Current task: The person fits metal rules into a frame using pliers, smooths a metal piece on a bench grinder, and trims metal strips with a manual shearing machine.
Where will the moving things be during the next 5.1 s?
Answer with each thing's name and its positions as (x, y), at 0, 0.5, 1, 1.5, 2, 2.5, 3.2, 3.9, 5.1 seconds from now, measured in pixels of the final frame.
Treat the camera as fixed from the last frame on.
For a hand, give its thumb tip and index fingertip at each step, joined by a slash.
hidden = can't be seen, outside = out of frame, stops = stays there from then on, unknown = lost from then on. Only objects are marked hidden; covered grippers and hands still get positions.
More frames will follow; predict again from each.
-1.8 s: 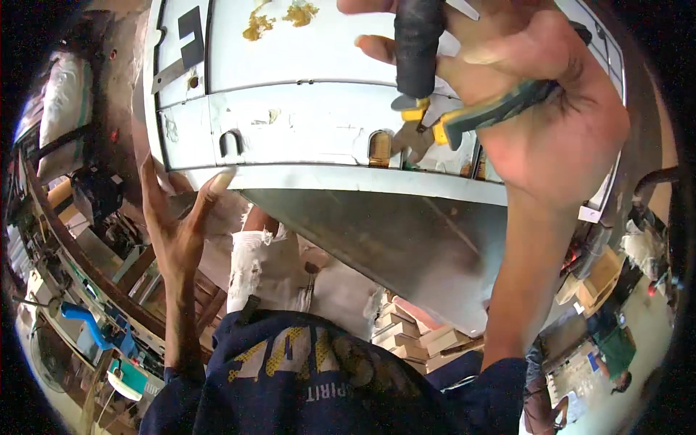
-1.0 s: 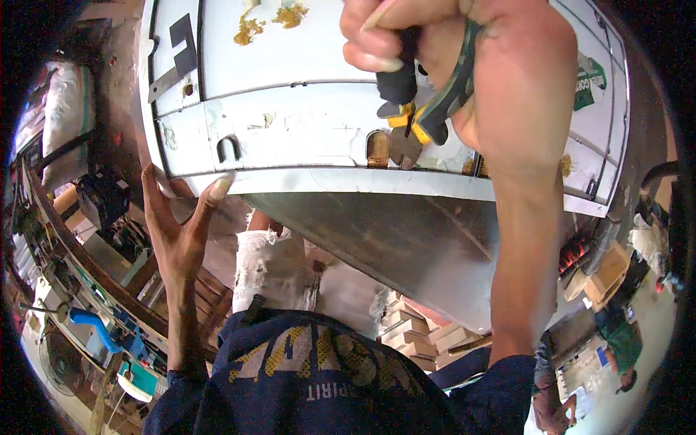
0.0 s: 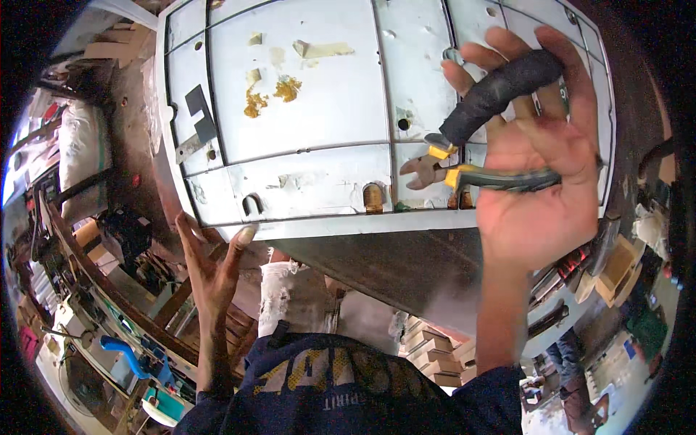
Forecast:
yellow and black cutting pliers: (484, 147) (493, 157) (551, 253) (526, 274) stops
notched dark steel rule: (201, 114) (201, 114) (201, 114) (329, 217) (359, 317) (486, 306) (489, 259) (481, 237) hidden
left hand: (239, 234)/(181, 217) (251, 240)/(183, 215) (307, 304)/(290, 271) (328, 218)/(339, 189) (318, 297)/(329, 288) (350, 314)/(370, 292) (329, 331)/(349, 303) (469, 226)/(492, 225) outside
right hand: (590, 135)/(539, 12) (578, 179)/(570, 65) (538, 225)/(571, 209) (366, 255)/(377, 214) (357, 323)/(380, 313) (448, 303)/(464, 293) (485, 265)/(490, 255) (492, 264)/(491, 241) outside

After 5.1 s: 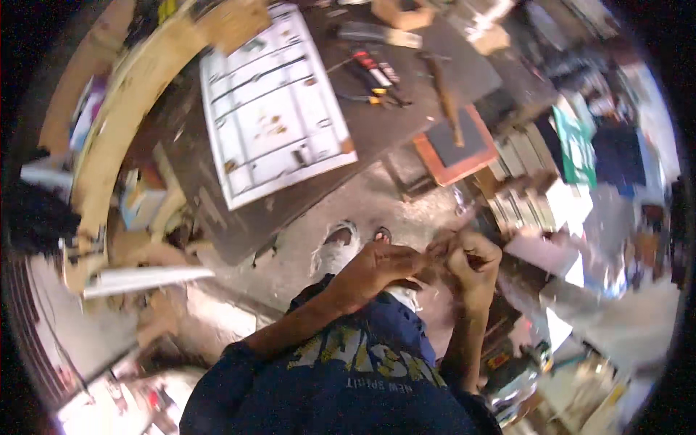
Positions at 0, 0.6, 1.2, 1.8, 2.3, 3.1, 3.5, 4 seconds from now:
notched dark steel rule: hidden (324, 133) (318, 135) (326, 132) (419, 141) outside outside (476, 395)
left hand: (414, 262)/(421, 260) (285, 148)/(285, 137) (306, 138)/(313, 130) (310, 137)/(312, 132) (404, 137)/(406, 135) (479, 344)/(498, 335) (475, 339)/(485, 339) (516, 358)/(492, 340)
right hand: (443, 253)/(445, 257) (338, 127)/(332, 122) (338, 126)/(331, 122) (384, 170)/(379, 165) (445, 168)/(459, 139) outside outside (476, 395)/(477, 396)

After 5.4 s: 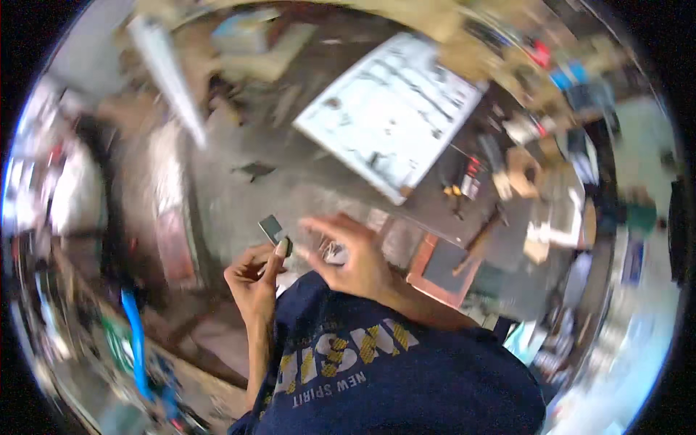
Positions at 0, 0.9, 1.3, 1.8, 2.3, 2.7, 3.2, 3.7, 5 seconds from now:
notched dark steel rule: (275, 234) (390, 186) (404, 157) (404, 167) (403, 165) (403, 165) (401, 169) (405, 173) (406, 171)
tape-wrapped wooden striking block: (495, 161) (495, 161) (495, 161) (495, 161) (495, 161) (495, 161) (495, 161) hidden (452, 135)
left hand: (280, 249)/(279, 251) (370, 168)/(370, 184) (384, 148)/(391, 147) (384, 160)/(396, 162) (386, 166)/(400, 153) (379, 164)/(397, 142) (380, 164)/(394, 163) (387, 165)/(398, 166) (385, 168)/(422, 151)
right hand: (307, 251)/(303, 220) (393, 199)/(399, 192) (437, 204)/(445, 200) (465, 190)/(472, 190) (418, 201)/(423, 199) (412, 188)/(413, 176) (412, 194)/(408, 175) (497, 177)/(507, 163) (450, 163)/(464, 154)

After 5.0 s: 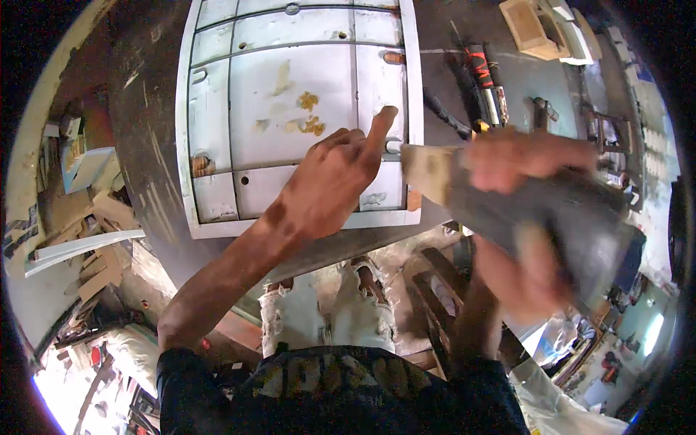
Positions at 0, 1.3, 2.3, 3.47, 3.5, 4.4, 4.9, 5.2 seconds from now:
yellow and black cutting pliers: (462, 114) (462, 114) (462, 114) (462, 114) (462, 114) (460, 114) (525, 116) (480, 97)
tape-wrapped wooden striking block: (522, 212) (421, 195) (438, 193) hidden hidden (506, 57) stops
left hand: (349, 176)/(386, 110) (380, 434)/(419, 411) (371, 417)/(416, 372) (364, 176)/(382, 141) (366, 176)/(383, 141) (377, 258)/(366, 231) (360, 249)/(375, 211) (293, 295)/(277, 258)
right hand: (517, 257)/(528, 156) (360, 222)/(405, 144) (391, 214)/(436, 137) (482, 45)/(520, 26) (493, 49)/(533, 31) (443, 113)/(462, 96) (532, 96)/(522, 87) (499, 70)/(470, 41)

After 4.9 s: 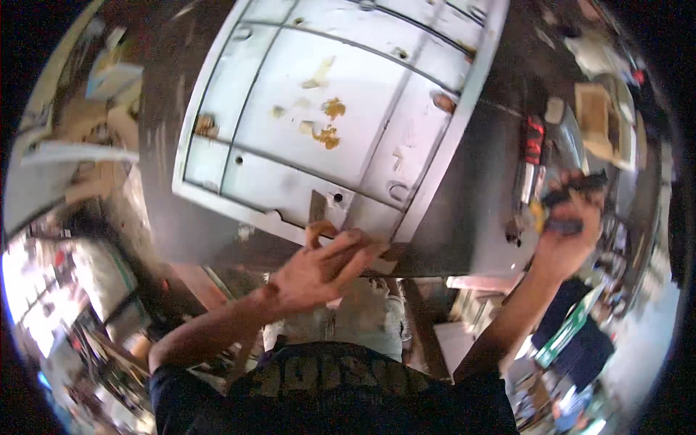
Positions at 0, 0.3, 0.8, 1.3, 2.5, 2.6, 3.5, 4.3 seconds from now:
yellow and black cutting pliers: (560, 209) (527, 177) (292, 120) (254, 157) (517, 177) (512, 170) (498, 174) hidden
left hand: (347, 272)/(377, 243) (264, 292)/(261, 253) (366, 280)/(311, 240) (351, 281)/(322, 255) (300, 283)/(303, 279) (304, 289)/(304, 283) (353, 413)/(351, 402) (280, 414)/(281, 403)
right hand: (577, 198)/(572, 183) (568, 169)/(551, 122) (264, 99)/(177, 53) (187, 181)/(165, 181) (462, 168)/(457, 156) (455, 172)/(460, 152) (466, 336)/(469, 331) (328, 255)/(333, 245)

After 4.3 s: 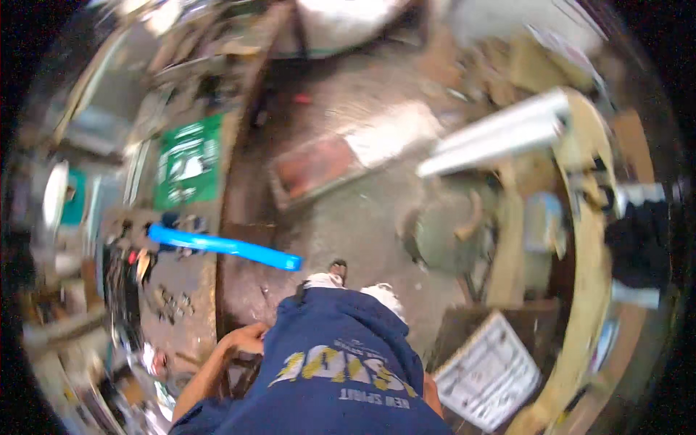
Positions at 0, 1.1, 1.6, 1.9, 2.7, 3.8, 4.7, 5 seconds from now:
short plain metal strip: hidden hidden hidden (206, 32) (230, 14) outside (328, 343) (253, 373)
shearing machine lever: hidden outside outside (319, 1) outside outside hidden hidden
left hand: (270, 348)/(272, 339) (315, 94)/(317, 89) (208, 36)/(203, 40) (211, 28)/(209, 30) (229, 17)/(229, 15) outside (354, 326)/(346, 336) (302, 422)/(289, 413)
right hand: (410, 375)/(410, 373) outside outside (329, 0)/(339, 6) outside outside (324, 362)/(320, 354) (254, 377)/(257, 359)

